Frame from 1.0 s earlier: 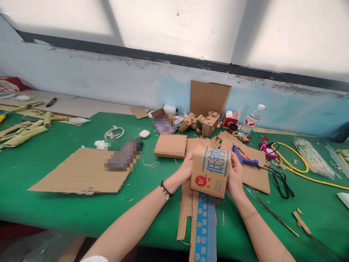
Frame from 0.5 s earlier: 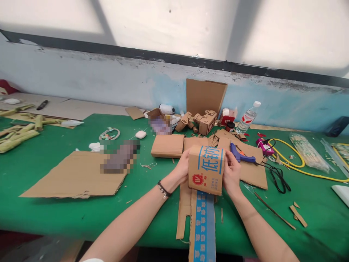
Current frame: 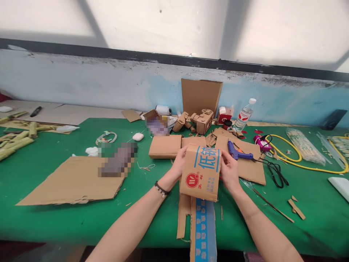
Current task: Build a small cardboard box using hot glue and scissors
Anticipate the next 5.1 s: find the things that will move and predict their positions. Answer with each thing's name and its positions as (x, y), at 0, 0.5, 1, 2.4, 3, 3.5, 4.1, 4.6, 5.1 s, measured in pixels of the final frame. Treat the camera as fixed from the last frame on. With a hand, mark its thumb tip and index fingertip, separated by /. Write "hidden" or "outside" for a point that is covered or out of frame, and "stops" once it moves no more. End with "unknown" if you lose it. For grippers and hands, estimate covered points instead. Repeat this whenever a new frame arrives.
small cardboard box with blue and red print: (201, 172) (207, 167) (211, 167) (198, 155) (196, 156) (203, 150) (199, 155) stops
left hand: (202, 153)/(200, 151) (202, 150)/(201, 143) (203, 155)/(211, 147) (187, 147)/(193, 146) (187, 148)/(193, 150) (190, 155)/(194, 136) (191, 153)/(190, 141) (188, 151)/(187, 140) (189, 153)/(188, 141)
right hand: (216, 153)/(211, 151) (214, 153)/(214, 149) (219, 149)/(214, 146) (209, 147)/(204, 147) (206, 150)/(203, 152) (215, 143)/(214, 144) (211, 151)/(205, 150) (209, 151)/(203, 150) (210, 152)/(204, 147)

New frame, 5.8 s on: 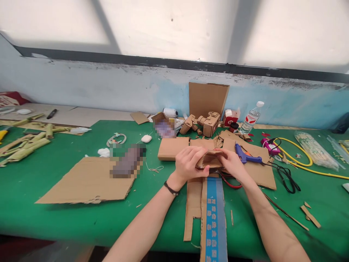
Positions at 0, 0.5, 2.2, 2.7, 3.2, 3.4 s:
small cardboard box with blue and red print: (209, 160) (213, 161) (198, 165) (199, 171) (199, 165) (201, 163)
left hand: (209, 165)/(207, 151) (217, 179)/(219, 155) (203, 157)/(199, 156) (203, 162)/(202, 158) (201, 155)/(202, 152) (201, 154)/(201, 150)
right hand: (219, 155)/(212, 151) (218, 156)/(213, 151) (211, 161)/(207, 156) (210, 163)/(206, 157) (214, 156)/(207, 151) (215, 154)/(210, 150)

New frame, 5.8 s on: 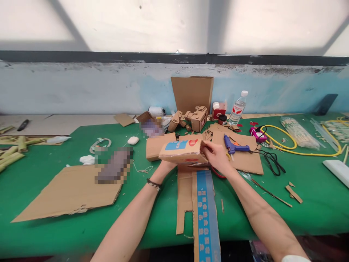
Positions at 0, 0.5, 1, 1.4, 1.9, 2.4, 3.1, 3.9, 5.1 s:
small cardboard box with blue and red print: (184, 153) (190, 147) (189, 147) (194, 145) (192, 145) (190, 149) (193, 153) (192, 154) (195, 145)
right hand: (202, 147)/(196, 146) (203, 144)/(198, 142) (201, 145)/(197, 143) (201, 146)/(197, 142) (199, 147)/(195, 144) (198, 150)/(195, 150) (198, 153)/(196, 154) (198, 153)/(195, 153) (199, 150)/(210, 126)

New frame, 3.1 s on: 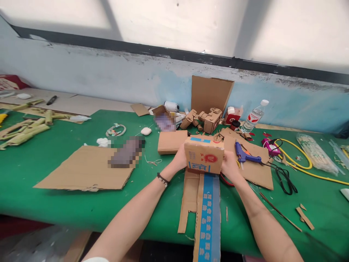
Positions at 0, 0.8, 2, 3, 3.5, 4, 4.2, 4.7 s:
small cardboard box with blue and red print: (204, 154) (203, 155) (207, 147) (203, 152) (208, 152) (209, 154) (212, 154) (211, 155)
right hand: (210, 155)/(206, 156) (209, 155)/(206, 155) (212, 153)/(226, 130) (207, 153)/(213, 138) (211, 149)/(219, 136) (215, 157)/(223, 141) (217, 156)/(225, 142) (216, 157)/(227, 142)

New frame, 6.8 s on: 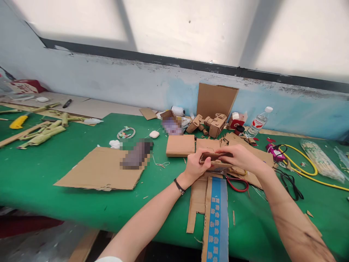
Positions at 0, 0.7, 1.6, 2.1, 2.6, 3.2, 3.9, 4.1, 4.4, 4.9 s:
left hand: (210, 156)/(209, 154) (207, 155)/(207, 152) (212, 158)/(219, 157) (212, 155)/(216, 156) (215, 157)/(215, 158) (213, 155)/(212, 157) (216, 153)/(215, 157) (217, 152)/(214, 153) (212, 152)/(212, 152) (216, 160)/(215, 163)
right hand: (220, 156)/(216, 159) (226, 153)/(224, 156) (225, 152)/(225, 156) (222, 152)/(222, 155) (221, 153)/(222, 157) (228, 153)/(225, 155) (226, 149)/(227, 152) (225, 150)/(224, 153) (226, 149)/(226, 152) (226, 153)/(222, 157)

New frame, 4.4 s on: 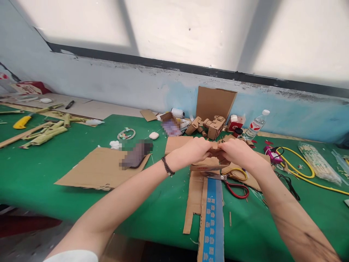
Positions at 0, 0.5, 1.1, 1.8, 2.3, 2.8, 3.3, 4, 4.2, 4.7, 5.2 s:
small cardboard box with blue and red print: (211, 159) (211, 165) stops
left hand: (210, 153)/(210, 153) (214, 161)/(213, 164) (211, 159)/(212, 159) (211, 160)/(209, 161) (215, 158)/(223, 151) (214, 158)/(220, 152) (213, 158)/(219, 151) (210, 157)/(216, 146) (210, 157)/(215, 151) stops
right hand: (223, 151)/(224, 154) (224, 154)/(220, 158) (211, 167)/(219, 146) (210, 167)/(216, 146) (213, 165)/(221, 151) (214, 166)/(220, 159) stops

